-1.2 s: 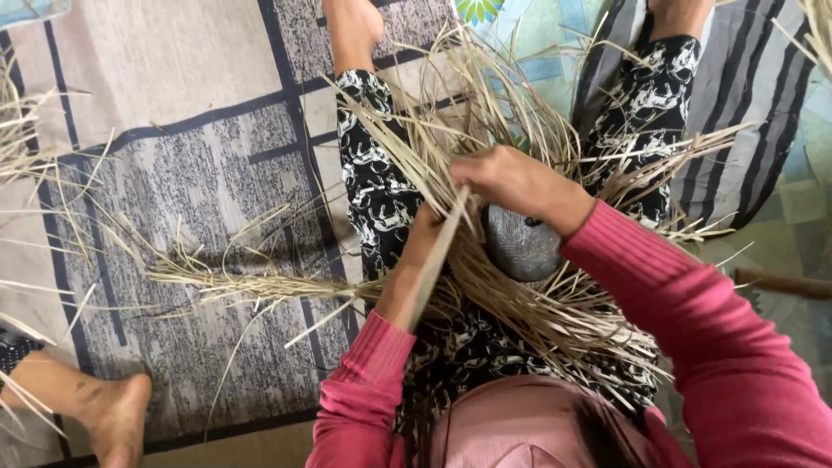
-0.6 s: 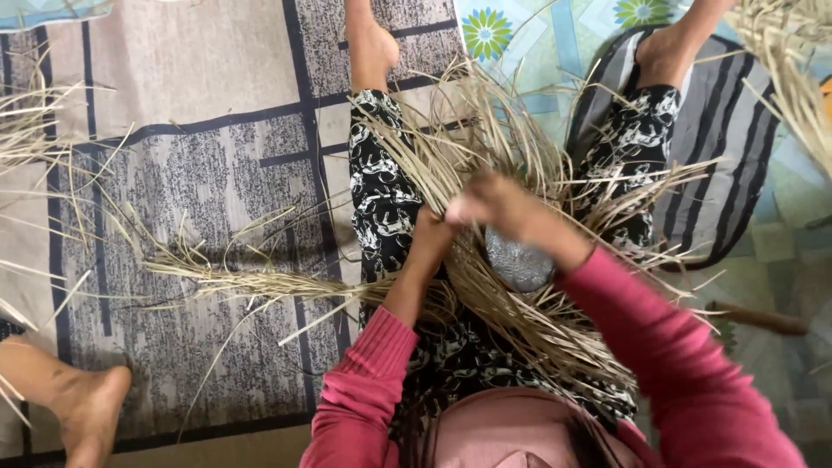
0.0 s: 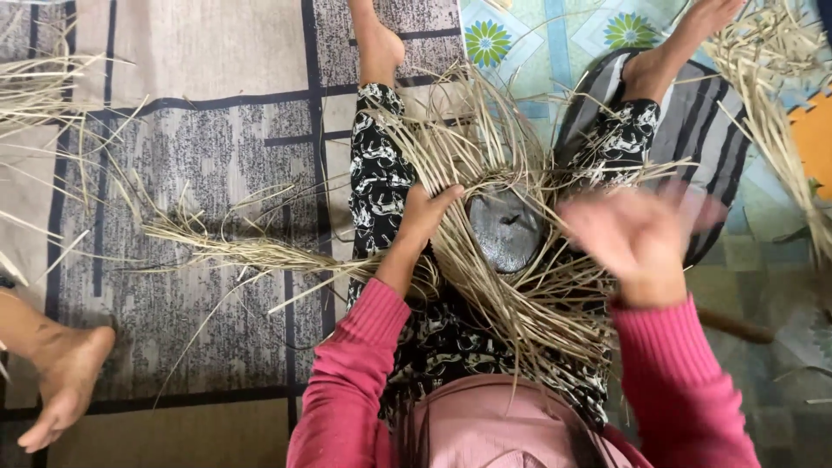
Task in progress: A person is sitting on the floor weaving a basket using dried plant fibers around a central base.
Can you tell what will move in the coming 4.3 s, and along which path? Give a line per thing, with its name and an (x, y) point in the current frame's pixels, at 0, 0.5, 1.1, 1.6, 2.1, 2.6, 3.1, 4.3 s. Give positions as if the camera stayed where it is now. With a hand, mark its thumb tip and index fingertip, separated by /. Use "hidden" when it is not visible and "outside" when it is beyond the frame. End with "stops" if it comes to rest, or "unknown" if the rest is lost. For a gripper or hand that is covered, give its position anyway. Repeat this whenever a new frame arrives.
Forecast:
left hand: (463, 185)/(448, 207) (450, 189)/(440, 191) (459, 198)/(451, 195) (471, 181)/(451, 167) (497, 196)/(439, 168) (697, 369)/(695, 372) (704, 366)/(698, 378) (594, 455)/(638, 440)
right hand: (603, 227)/(566, 236) (480, 211)/(475, 211) (487, 241)/(486, 247) (593, 325)/(596, 337) (721, 363)/(721, 365) (705, 372)/(715, 379) (699, 372)/(702, 382) (667, 298)/(666, 274)

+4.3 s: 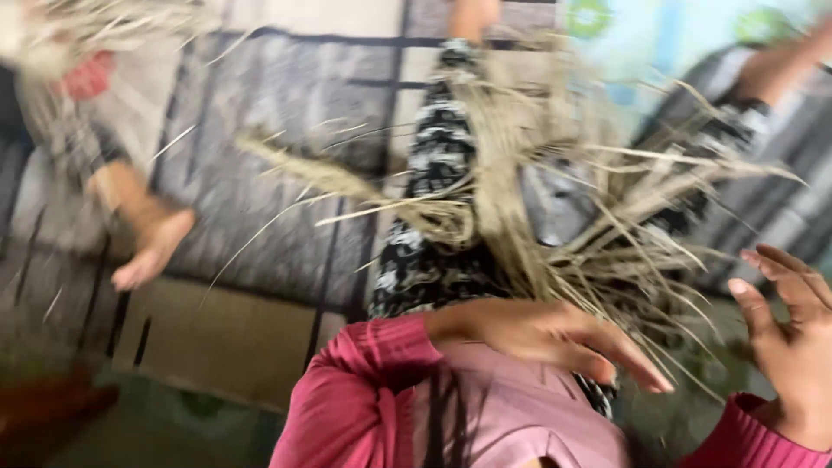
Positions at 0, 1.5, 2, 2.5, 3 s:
long looped bundle of dried fibers: (358, 190) (356, 173) stops
left hand: (604, 373)/(655, 378) (448, 204)/(450, 200) (433, 195)/(446, 192) (429, 195)/(444, 190) (430, 195)/(440, 187)
right hand: (737, 281)/(747, 255) (469, 207)/(466, 207) (472, 224)/(463, 224) (467, 214)/(462, 205) (477, 220)/(469, 226)

